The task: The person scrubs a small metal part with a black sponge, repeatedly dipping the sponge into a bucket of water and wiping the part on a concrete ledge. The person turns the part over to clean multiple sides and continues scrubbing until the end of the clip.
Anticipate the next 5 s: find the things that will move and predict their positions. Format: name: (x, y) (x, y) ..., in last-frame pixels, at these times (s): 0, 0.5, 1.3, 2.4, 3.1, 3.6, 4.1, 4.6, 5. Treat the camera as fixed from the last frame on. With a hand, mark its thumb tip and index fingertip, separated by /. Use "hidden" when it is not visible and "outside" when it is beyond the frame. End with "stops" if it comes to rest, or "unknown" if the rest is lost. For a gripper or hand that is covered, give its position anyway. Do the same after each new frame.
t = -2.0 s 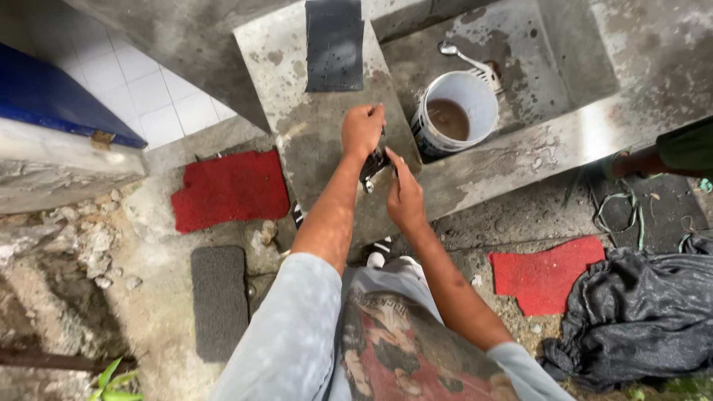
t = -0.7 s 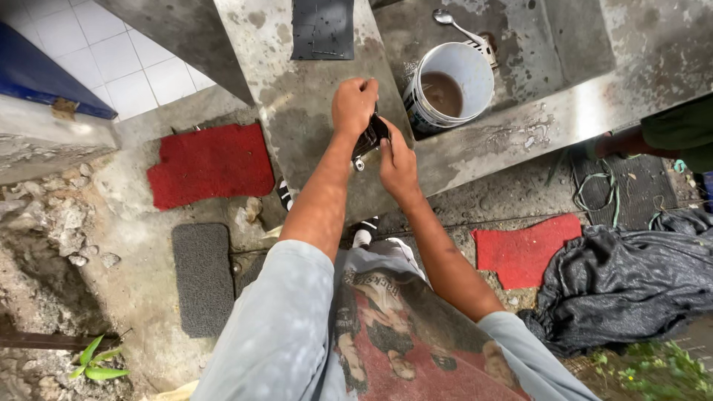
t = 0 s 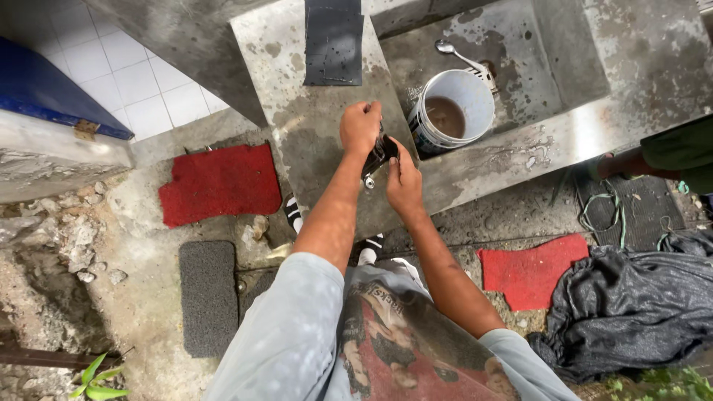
small black sponge: (390, 148) (403, 162) (429, 165) (377, 157) (386, 157) (383, 151) (384, 144) (381, 150) (380, 144)
right hand: (394, 165)/(394, 143) (404, 165)/(403, 143) (432, 166)/(430, 155) (383, 168)/(381, 146) (393, 169)/(388, 143) (393, 165)/(387, 142) (392, 157)/(389, 136) stops

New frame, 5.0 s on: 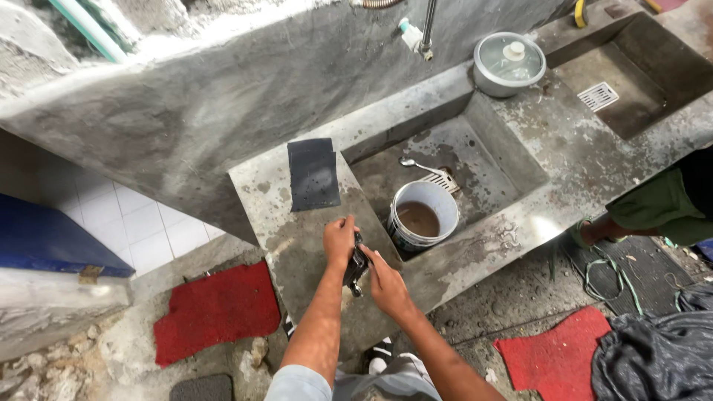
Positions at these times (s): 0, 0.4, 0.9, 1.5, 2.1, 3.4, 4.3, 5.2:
small dark metal part: (355, 265) (357, 266) (357, 266) (358, 264) (360, 267) (356, 268) (358, 269) (363, 286)
small black sponge: (363, 256) (363, 258) (370, 266) (368, 261) (366, 258) (372, 267) (372, 270) (409, 289)
left hand: (351, 215)/(356, 228) (353, 218)/(356, 230) (355, 218)/(358, 230) (353, 217)/(358, 228) (354, 218)/(357, 228) (354, 221)/(357, 232) (357, 222)/(359, 235) (364, 244)/(363, 256)
right hand: (373, 269)/(366, 249) (373, 271)/(365, 250) (378, 272)/(370, 251) (378, 271)/(369, 251) (376, 272)/(368, 253) (378, 275)/(369, 255) (382, 281)/(375, 262) (411, 288)/(411, 279)

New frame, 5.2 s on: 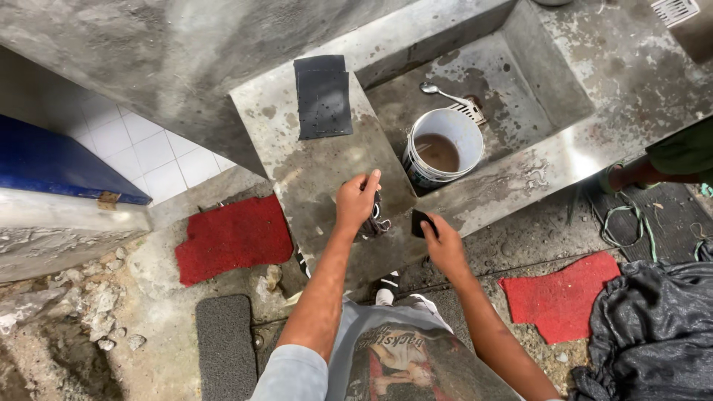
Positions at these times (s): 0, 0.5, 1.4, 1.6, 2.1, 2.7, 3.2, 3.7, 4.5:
small dark metal part: (373, 218) (371, 225) (363, 219) (368, 222) (366, 222) (367, 223) (371, 209) (367, 202) (364, 204)
small black sponge: (421, 224) (455, 167) (429, 139) (418, 141) (356, 191) (423, 139) (432, 138) (428, 147) (387, 181)
left hand: (376, 174)/(375, 187) (379, 198)/(365, 210) (369, 193)/(358, 206) (374, 192)/(363, 202) (365, 189)/(364, 193) (370, 197)/(362, 205) (370, 181)/(367, 192) (366, 168)/(360, 186) (373, 174)/(376, 166)
right hand: (423, 223)/(425, 214) (454, 163)/(458, 160) (423, 140)/(417, 139) (417, 139)/(410, 142) (364, 192)/(355, 189) (420, 139)/(415, 133) (432, 145)/(432, 134) (422, 148)/(417, 146) (388, 184)/(384, 180)

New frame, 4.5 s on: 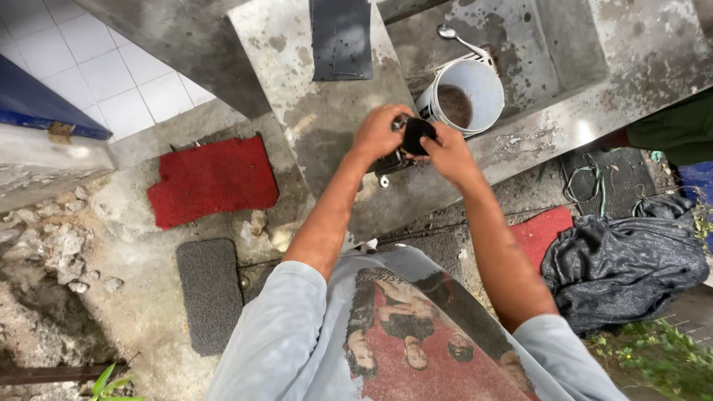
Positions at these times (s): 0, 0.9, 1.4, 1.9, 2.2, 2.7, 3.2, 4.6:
small dark metal part: (390, 157) (385, 181) (374, 168) (364, 175) (351, 172) (350, 169) (343, 165) (341, 159)
small black sponge: (418, 136) (501, 266) (527, 203) (445, 101) (436, 105) (448, 95) (366, 155) (363, 168)
left hand: (403, 127)/(406, 119) (378, 198)/(384, 169) (388, 154)/(359, 166) (358, 166)/(351, 185) (333, 159)/(334, 181) (332, 151)/(333, 177) (326, 148)/(331, 164) (327, 138)/(325, 158)
right hand: (420, 139)/(414, 134) (502, 266)/(501, 255) (528, 199)/(526, 192) (446, 100)/(446, 95) (436, 121)/(437, 120) (438, 103)/(447, 102) (376, 162)/(368, 143) (342, 179)/(369, 144)

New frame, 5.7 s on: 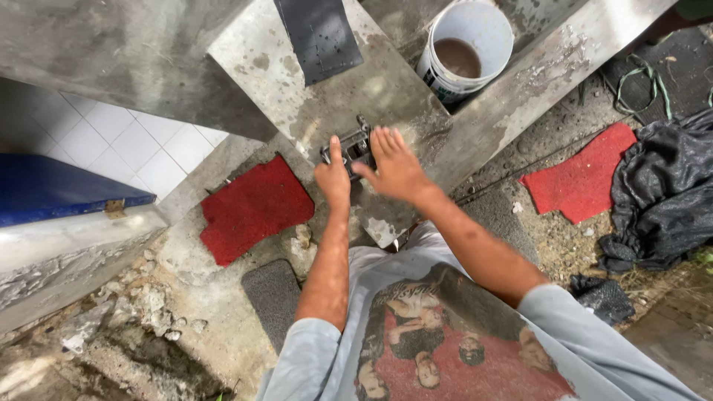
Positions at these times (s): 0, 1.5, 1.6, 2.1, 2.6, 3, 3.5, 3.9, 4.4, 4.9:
small dark metal part: (354, 151) (373, 160) (373, 159) (379, 161) stops
small black sponge: hidden (419, 150) (403, 148) (397, 157) (397, 164) (398, 163) (399, 159) (401, 152) (400, 153) (399, 141)
left hand: (335, 141)/(343, 162) (354, 152)/(360, 162) (354, 152)/(361, 161) (378, 157)/(374, 169) (380, 172)/(385, 175) (383, 174)/(388, 177) (391, 173)/(391, 173) (395, 169)/(394, 172) stops
right hand: (357, 167)/(378, 132) (416, 154)/(417, 138) (402, 156)/(407, 138) (398, 163)/(396, 149) (396, 172)/(402, 148) (398, 170)/(402, 149) (397, 164)/(400, 145) (403, 156)/(405, 138) (400, 157)/(402, 136) (402, 150)/(402, 128)

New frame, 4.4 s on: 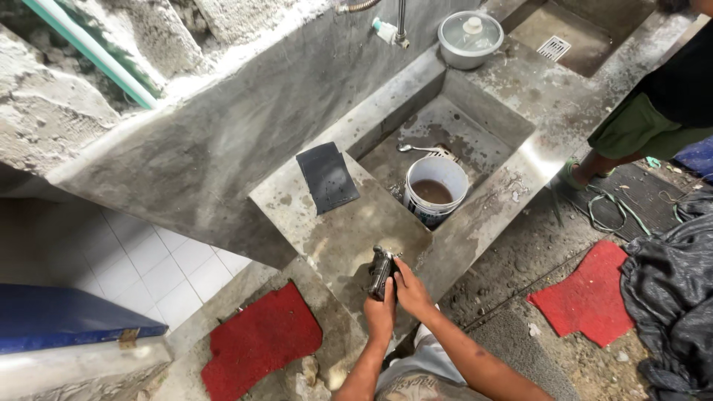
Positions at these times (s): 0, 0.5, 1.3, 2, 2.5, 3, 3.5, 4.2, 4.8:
right hand: (395, 270)/(395, 254) (395, 264)/(394, 247) (396, 269)/(395, 256) (397, 271)/(393, 254) (399, 270)/(395, 255) (397, 270)/(394, 262) (399, 272)/(396, 253) (409, 280)/(403, 254) (412, 284)/(404, 258)

